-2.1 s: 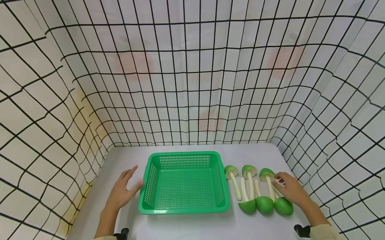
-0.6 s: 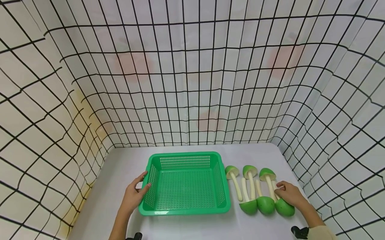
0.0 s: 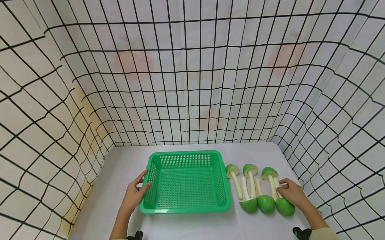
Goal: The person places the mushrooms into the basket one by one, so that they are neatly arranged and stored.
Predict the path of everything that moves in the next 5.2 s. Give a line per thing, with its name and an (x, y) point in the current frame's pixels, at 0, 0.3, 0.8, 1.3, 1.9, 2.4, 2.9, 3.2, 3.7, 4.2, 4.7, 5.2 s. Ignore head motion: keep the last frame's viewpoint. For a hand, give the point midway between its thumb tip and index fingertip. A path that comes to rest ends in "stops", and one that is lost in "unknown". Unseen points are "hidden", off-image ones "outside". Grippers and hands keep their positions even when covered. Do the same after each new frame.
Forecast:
green-capped toy mushroom: (283, 201) (283, 200) (282, 198) (278, 192) (267, 185) (251, 181) (235, 177) (229, 176) (218, 177) (205, 179) (195, 181) (185, 182)
right hand: (280, 184) (280, 182) (278, 181) (276, 177) (266, 167) (251, 165) (237, 162) (230, 160) (218, 162) (206, 164) (196, 166) (187, 168)

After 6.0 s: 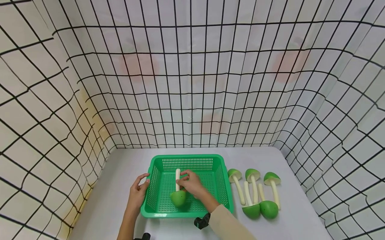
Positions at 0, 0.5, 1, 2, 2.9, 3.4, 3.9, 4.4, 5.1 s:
green-capped toy mushroom: (178, 191) (171, 193) (168, 195) (167, 192) (163, 192) stops
right hand: (180, 177) (174, 179) (172, 181) (170, 183) (169, 186) (174, 182) (179, 181) (186, 180) (198, 178)

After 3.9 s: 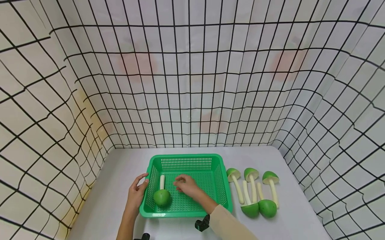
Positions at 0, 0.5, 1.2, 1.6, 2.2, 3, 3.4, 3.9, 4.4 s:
right hand: (177, 181) (185, 179) (197, 177) (207, 175) (220, 174) (234, 172) (241, 172) (250, 172) (259, 175)

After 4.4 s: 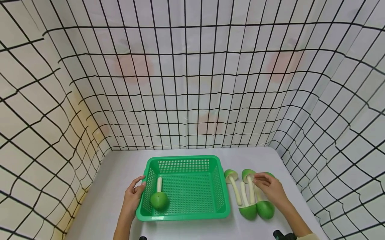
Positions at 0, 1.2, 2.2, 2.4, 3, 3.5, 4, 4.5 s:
right hand: (256, 177) (271, 184) (275, 189) (272, 190) (272, 190) (274, 189) (275, 186) (272, 182)

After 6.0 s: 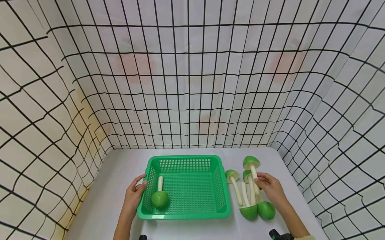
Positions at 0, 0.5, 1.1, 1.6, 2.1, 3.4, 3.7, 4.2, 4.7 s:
green-capped toy mushroom: (253, 170) (245, 168) (235, 168) (229, 168) (224, 166) (205, 168) (200, 169) (193, 168) (187, 171)
right hand: (257, 175) (248, 173) (238, 174) (232, 174) (227, 173) (208, 175) (203, 175) (196, 175) (190, 177)

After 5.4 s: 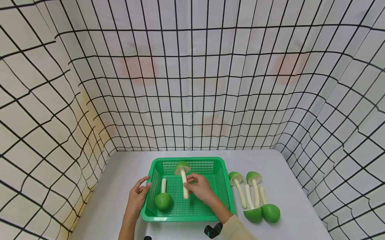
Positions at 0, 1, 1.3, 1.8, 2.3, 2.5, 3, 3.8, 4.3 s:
green-capped toy mushroom: (183, 175) (176, 179) (175, 179) (175, 181) (173, 183) stops
right hand: (186, 181) (179, 185) (178, 186) (178, 187) (177, 189) (176, 190) (175, 191) (175, 191) (178, 187)

